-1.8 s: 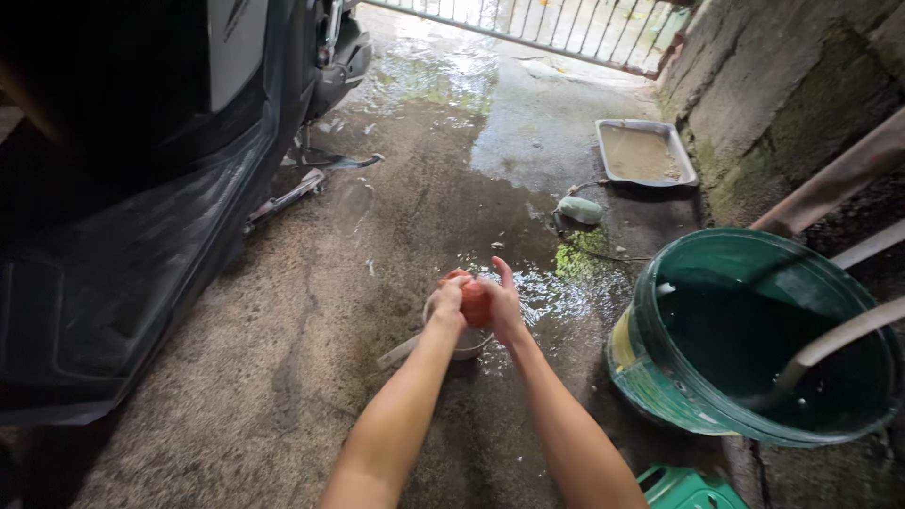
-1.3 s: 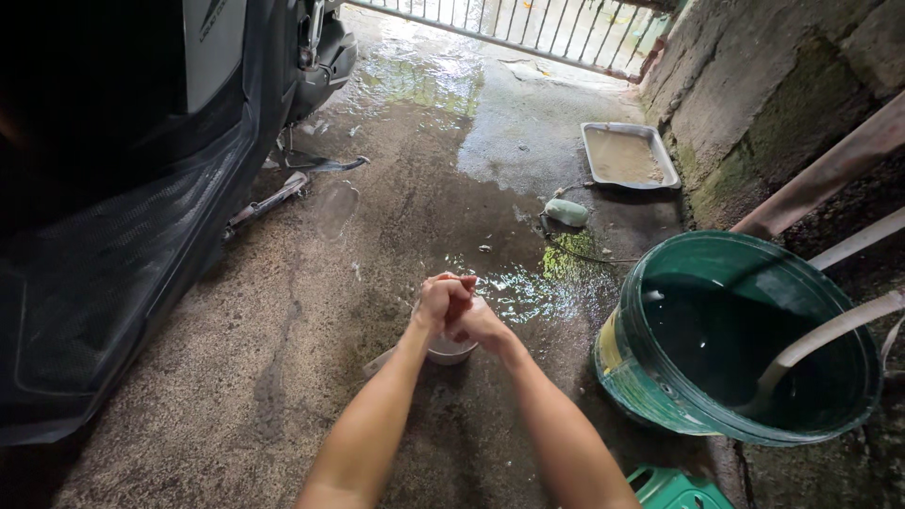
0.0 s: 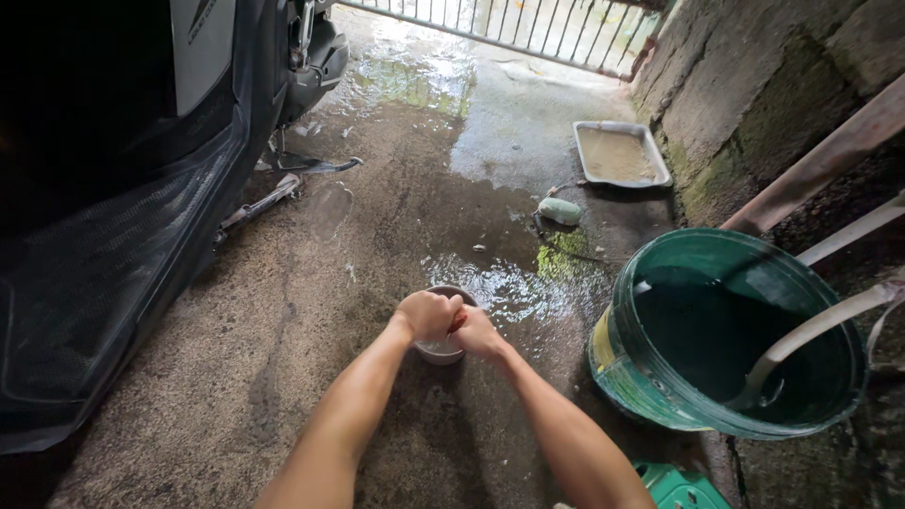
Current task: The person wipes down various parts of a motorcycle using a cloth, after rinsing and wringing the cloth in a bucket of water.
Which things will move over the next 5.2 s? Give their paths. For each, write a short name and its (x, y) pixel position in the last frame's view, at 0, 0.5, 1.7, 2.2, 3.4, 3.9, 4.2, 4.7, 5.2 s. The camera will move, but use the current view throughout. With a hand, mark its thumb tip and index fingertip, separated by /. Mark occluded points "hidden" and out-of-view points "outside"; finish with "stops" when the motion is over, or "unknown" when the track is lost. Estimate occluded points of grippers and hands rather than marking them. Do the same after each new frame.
orange cloth: (457, 320) (454, 315) (459, 268) (441, 274) (173, 333) (172, 300) (207, 256) (130, 344) (198, 269)
left hand: (452, 321)/(449, 310) (447, 323)/(446, 303) (412, 262)/(424, 268) (408, 266)/(416, 269) (123, 335)/(92, 319) (206, 318)/(190, 301) (211, 281)/(203, 269) (183, 340)/(129, 370) (202, 291)/(176, 284)
right hand: (452, 339)/(448, 330) (449, 340)/(446, 331) (492, 240)/(489, 240) (471, 239)/(475, 243) (200, 270)/(199, 243) (204, 309)/(178, 282) (230, 279)/(216, 238) (136, 384)/(98, 367) (203, 299)/(210, 253)

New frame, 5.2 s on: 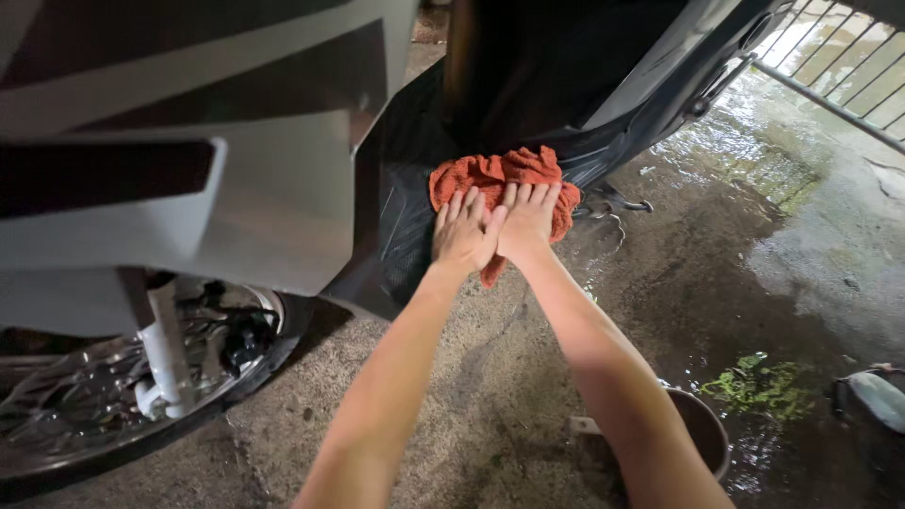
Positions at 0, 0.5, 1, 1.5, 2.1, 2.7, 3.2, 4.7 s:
orange cloth: (502, 188) (440, 226) (521, 173) (456, 214) (487, 183) (490, 184) (544, 171) (513, 155)
left hand: (499, 212)/(477, 189) (477, 272)/(425, 287) (554, 189)/(504, 162) (465, 253)/(451, 240) (527, 218)/(477, 184) (534, 235)/(480, 199) (579, 216)/(544, 180) (532, 200)/(497, 161)
right hand: (488, 215)/(515, 178) (436, 288)/(421, 244) (522, 203)/(535, 167) (431, 292)/(406, 242) (489, 225)/(489, 180) (494, 224)/(496, 194) (547, 187)/(554, 184) (498, 175)/(521, 150)

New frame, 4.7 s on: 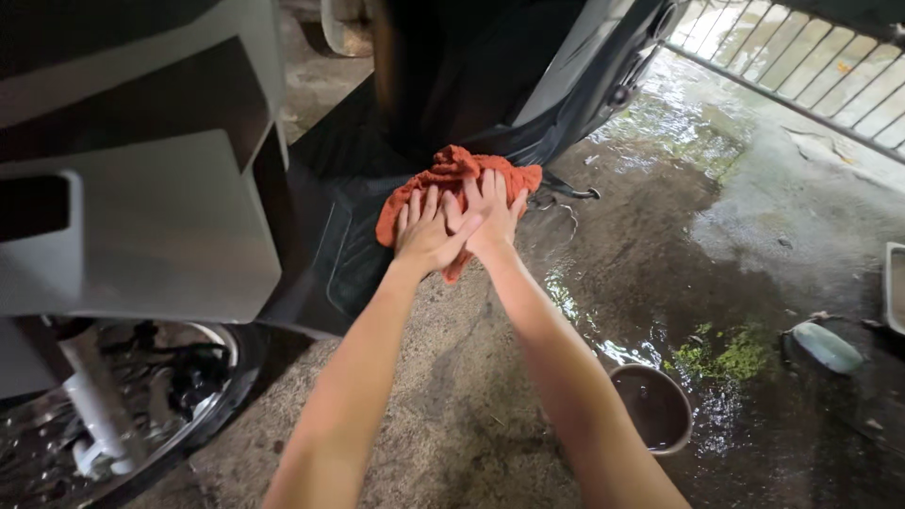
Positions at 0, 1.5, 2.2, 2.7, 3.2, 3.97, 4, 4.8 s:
orange cloth: (457, 185) (418, 273) (495, 252) (517, 266) (518, 233) (448, 275) (445, 271) (374, 288)
left hand: (476, 223)/(443, 191) (453, 318)/(392, 274) (450, 303)/(453, 258) (447, 302)/(448, 253) (452, 305)/(452, 257) (455, 288)/(424, 227) (455, 288)/(424, 227) (375, 346)/(359, 332)
right hand: (445, 204)/(465, 180) (465, 271)/(442, 256) (517, 224)/(516, 220) (535, 241)/(532, 231) (538, 218)/(531, 206) (408, 287)/(423, 250) (400, 297)/(415, 255) (358, 327)/(350, 295)

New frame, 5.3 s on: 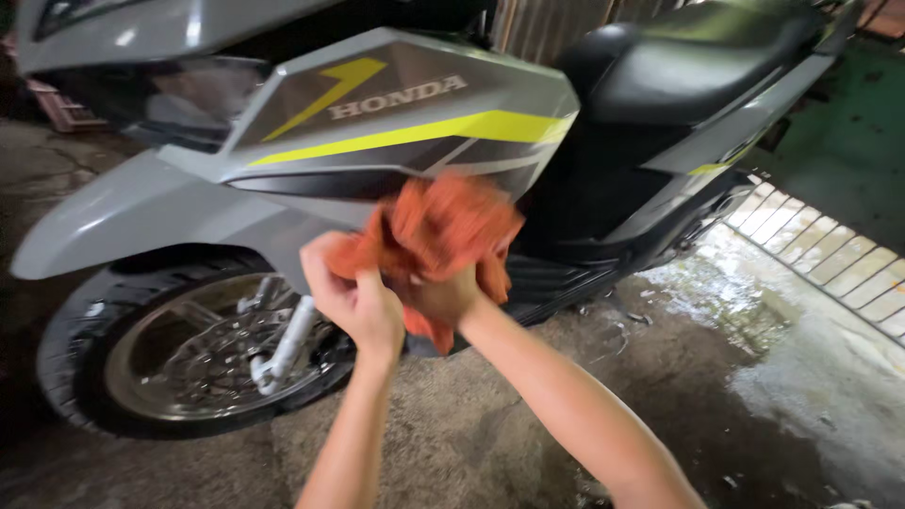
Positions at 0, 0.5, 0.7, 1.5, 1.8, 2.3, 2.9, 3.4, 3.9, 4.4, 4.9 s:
orange cloth: (441, 238) (416, 275) (432, 260) (444, 167) (354, 171) (495, 156) outside outside outside outside outside
left hand: (362, 241)/(354, 248) (341, 314)/(331, 307) (367, 303)/(348, 290) (393, 322)/(333, 246) (340, 313)/(286, 259) (334, 309)/(298, 259) (109, 219)/outside outside outside outside outside
right hand: (384, 268)/(386, 242) (390, 293)/(393, 245) (409, 247)/(424, 201) (378, 202)/(372, 156) (286, 204)/(314, 171) (443, 166)/(451, 178) outside outside outside unknown

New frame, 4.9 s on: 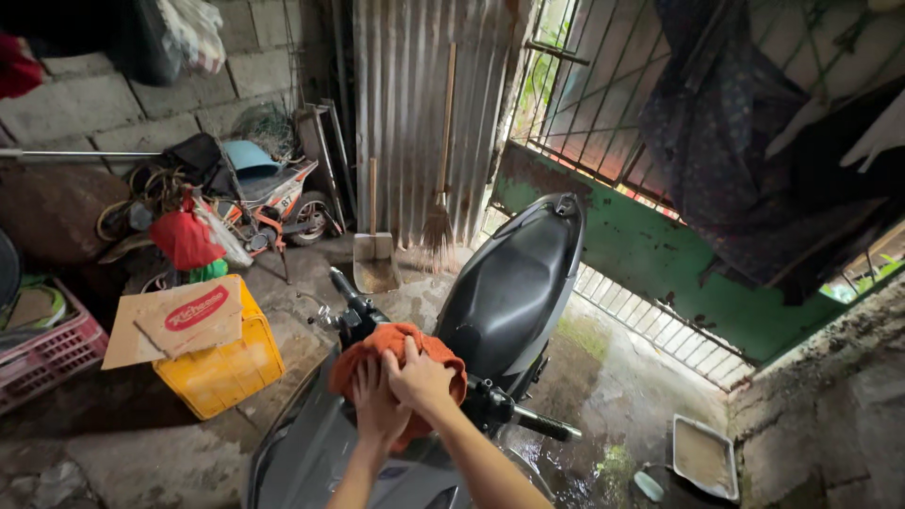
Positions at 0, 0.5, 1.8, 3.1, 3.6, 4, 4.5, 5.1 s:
orange cloth: (396, 368) (417, 345) (413, 361) (396, 367) (395, 364) (397, 357) (467, 352) (500, 392)
left hand: (415, 387)/(382, 351) (432, 330)/(427, 325) (434, 338)/(425, 335) (400, 419)/(378, 389) (386, 326)/(366, 298) (395, 356)/(379, 331) (489, 397)/(491, 358) (507, 389)/(509, 363)
right hand: (388, 354)/(411, 336) (439, 315)/(437, 323) (437, 351)/(438, 343) (401, 397)/(401, 363) (369, 320)/(398, 304) (378, 343)/(403, 320) (490, 378)/(489, 348) (517, 392)/(526, 380)

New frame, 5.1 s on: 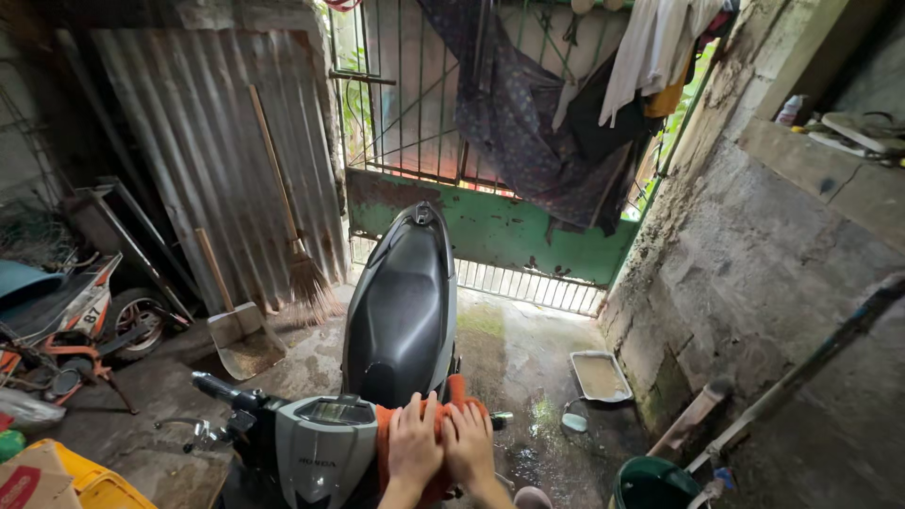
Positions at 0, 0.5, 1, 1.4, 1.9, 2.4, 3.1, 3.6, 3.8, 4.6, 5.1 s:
orange cloth: (431, 431) (417, 437) (407, 477) outside outside outside outside outside outside outside outside
left hand: (438, 425)/(429, 398) (456, 451)/(424, 412) (435, 469)/(424, 437) outside outside outside outside (283, 493)/(269, 460) outside/(254, 501) outside outside
right hand: (447, 422)/(451, 406) (432, 410)/(429, 405) (429, 484)/(428, 464) outside/(358, 506) outside outside/(403, 485) outside (267, 496)/(300, 461) outside/(269, 503) outside outside

